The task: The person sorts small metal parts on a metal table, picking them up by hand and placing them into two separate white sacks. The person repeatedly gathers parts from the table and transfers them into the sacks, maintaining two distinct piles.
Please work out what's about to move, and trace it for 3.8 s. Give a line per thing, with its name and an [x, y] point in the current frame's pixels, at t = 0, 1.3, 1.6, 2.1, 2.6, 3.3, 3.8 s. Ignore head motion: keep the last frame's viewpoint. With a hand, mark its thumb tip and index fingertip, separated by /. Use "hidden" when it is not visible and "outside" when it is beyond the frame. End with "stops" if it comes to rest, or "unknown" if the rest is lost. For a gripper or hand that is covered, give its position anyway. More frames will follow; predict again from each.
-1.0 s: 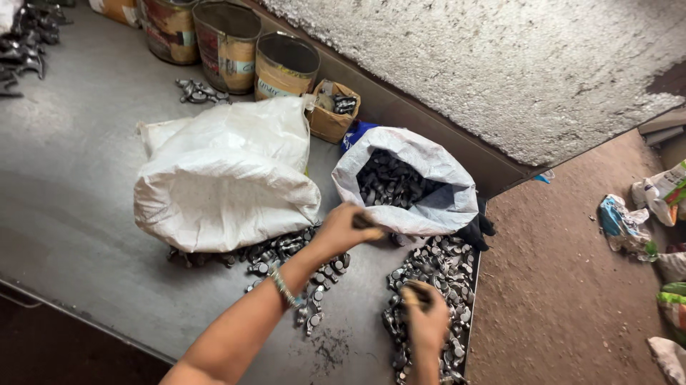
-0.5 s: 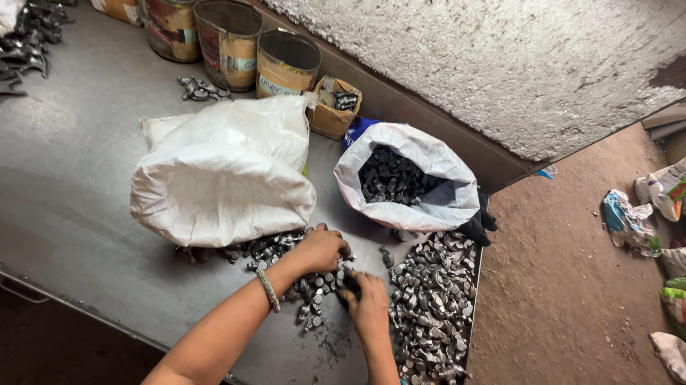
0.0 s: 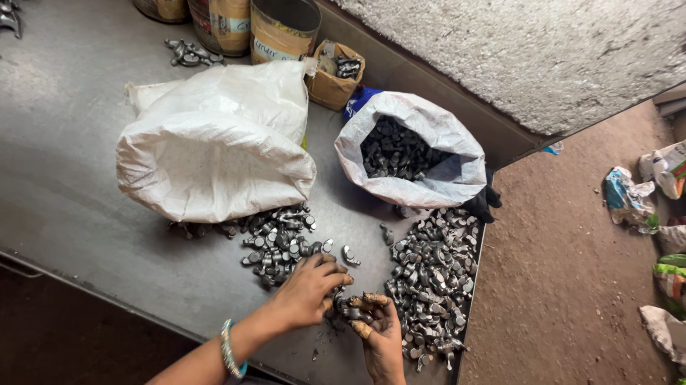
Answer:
handful of small metal parts: [347, 308] [327, 320] [336, 300] [371, 309] [408, 281] hidden hidden
handful of small metal parts: hidden hidden hidden [313, 302] [310, 301] [325, 297] [318, 288]
left hand: [329, 304]/[348, 282] [314, 299]/[323, 312] [313, 317]/[300, 309] [311, 319]/[301, 301] [311, 317]/[296, 295] [316, 303]/[315, 280] [311, 301]/[307, 285]
right hand: [356, 327]/[370, 299] [338, 332]/[342, 313] [332, 309]/[348, 287] [379, 311]/[375, 297] [407, 289]/[403, 275] [345, 304]/[353, 293] [340, 291]/[337, 267]

